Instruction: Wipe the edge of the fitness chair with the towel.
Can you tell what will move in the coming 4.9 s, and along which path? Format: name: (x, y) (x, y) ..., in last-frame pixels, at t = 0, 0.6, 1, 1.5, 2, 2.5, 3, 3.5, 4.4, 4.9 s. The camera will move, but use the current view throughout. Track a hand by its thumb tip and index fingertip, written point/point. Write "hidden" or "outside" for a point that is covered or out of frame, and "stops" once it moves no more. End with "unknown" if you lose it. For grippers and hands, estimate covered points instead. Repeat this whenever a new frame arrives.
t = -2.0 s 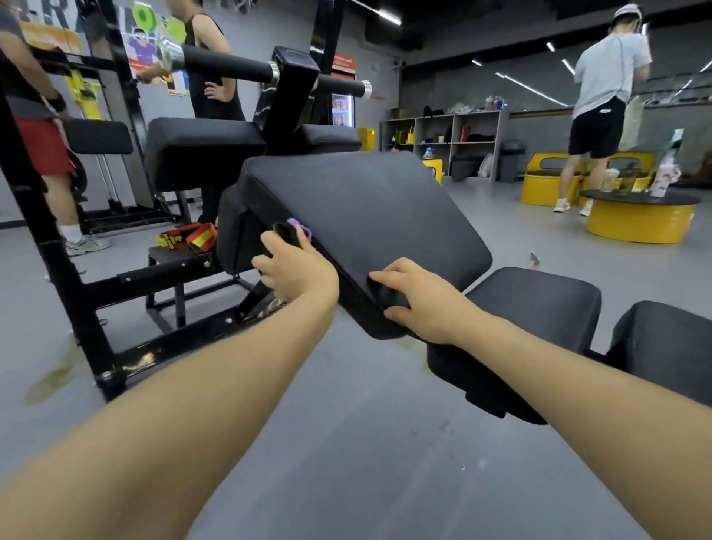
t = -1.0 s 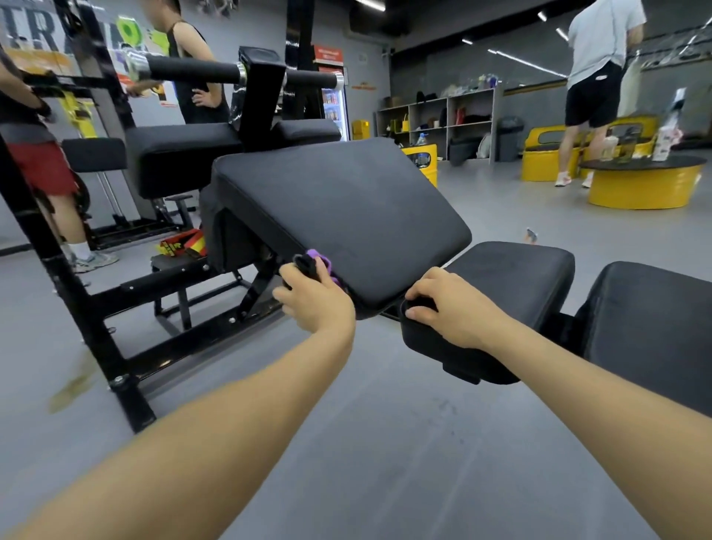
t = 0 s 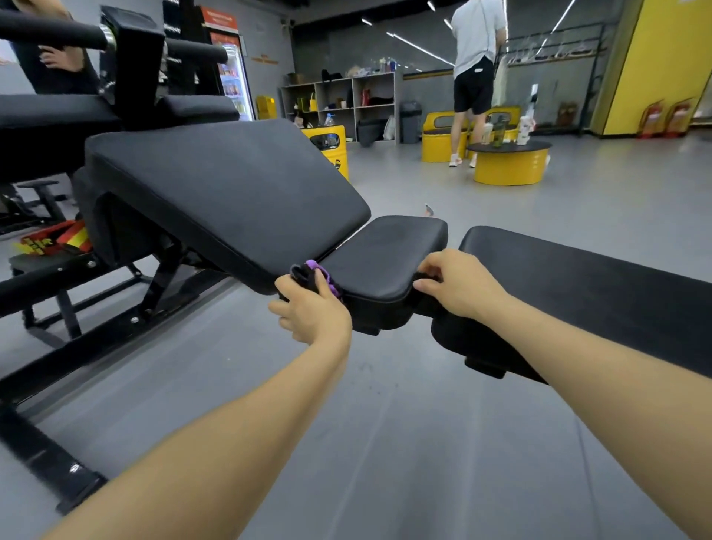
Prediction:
gray and purple towel: (314, 276) (301, 278) (328, 285) (379, 302) (524, 347) (586, 369) (663, 434) (627, 426) outside outside
left hand: (312, 272)/(296, 285) (299, 276)/(289, 292) (322, 284)/(313, 301) (379, 299)/(365, 311) (536, 345)/(511, 352) (601, 367)/(567, 374) (616, 371)/(655, 392) (578, 389)/(576, 362) outside outside
right hand: (414, 278)/(420, 276) (418, 281)/(420, 270) (432, 285)/(435, 278) (508, 310)/(510, 302) (593, 337)/(588, 325) (679, 371)/(667, 350) (699, 455)/(657, 406) (692, 417)/(641, 394) outside outside

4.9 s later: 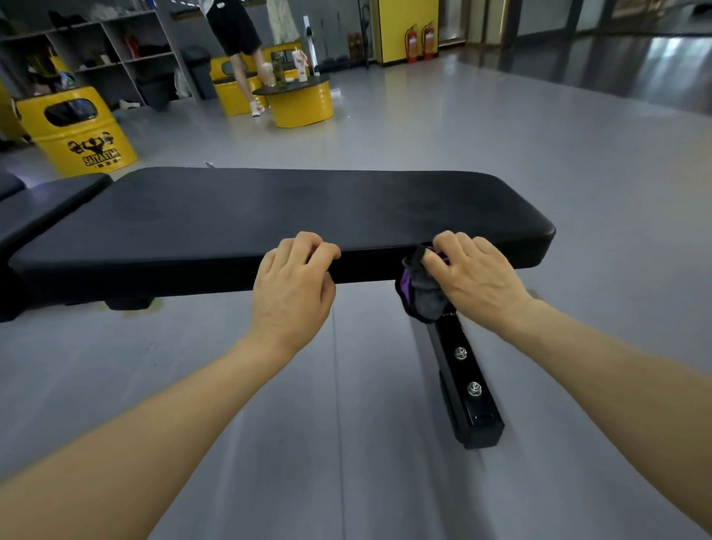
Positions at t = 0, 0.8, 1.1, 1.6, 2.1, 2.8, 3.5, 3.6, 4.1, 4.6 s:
gray and purple towel: (421, 286) (531, 270) (606, 211) (536, 190) (538, 203) (566, 265) hidden hidden outside outside
left hand: (317, 274)/(328, 257) (449, 265)/(464, 248) (474, 255)/(489, 241) (498, 253)/(502, 240) (494, 254)/(497, 243) (517, 231)/(505, 234) outside outside outside outside
right hand: (449, 261)/(436, 249) (571, 252)/(558, 238) (609, 234)/(633, 194) (531, 189)/(527, 193) (519, 217)/(514, 209) (555, 259)/(547, 249) unknown

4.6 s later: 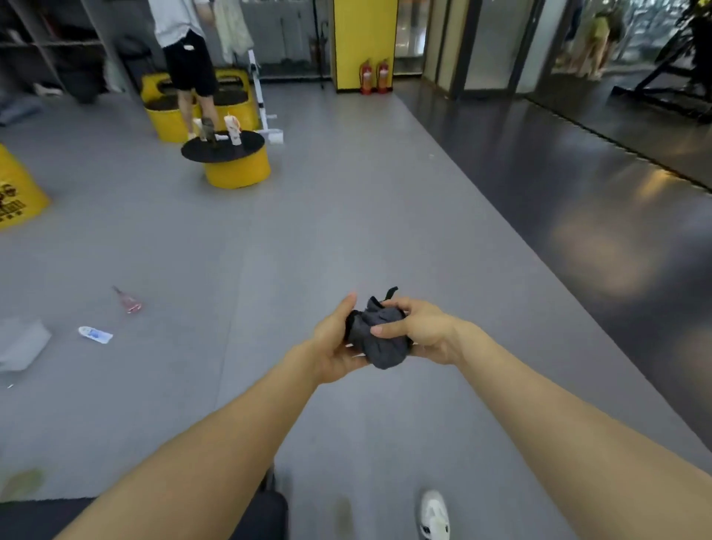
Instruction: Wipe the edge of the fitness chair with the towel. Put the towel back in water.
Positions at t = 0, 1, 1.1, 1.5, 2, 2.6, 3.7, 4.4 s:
gray and purple towel: (379, 333) (155, 220) (133, 215) (60, 229) outside outside outside outside
left hand: (361, 295)/(381, 316) (144, 222)/(141, 215) (122, 214)/(119, 205) (35, 237)/(36, 237) outside outside outside outside
right hand: (368, 332)/(370, 307) (159, 204)/(164, 211) (135, 206)/(140, 208) (62, 213)/(66, 212) outside outside outside outside

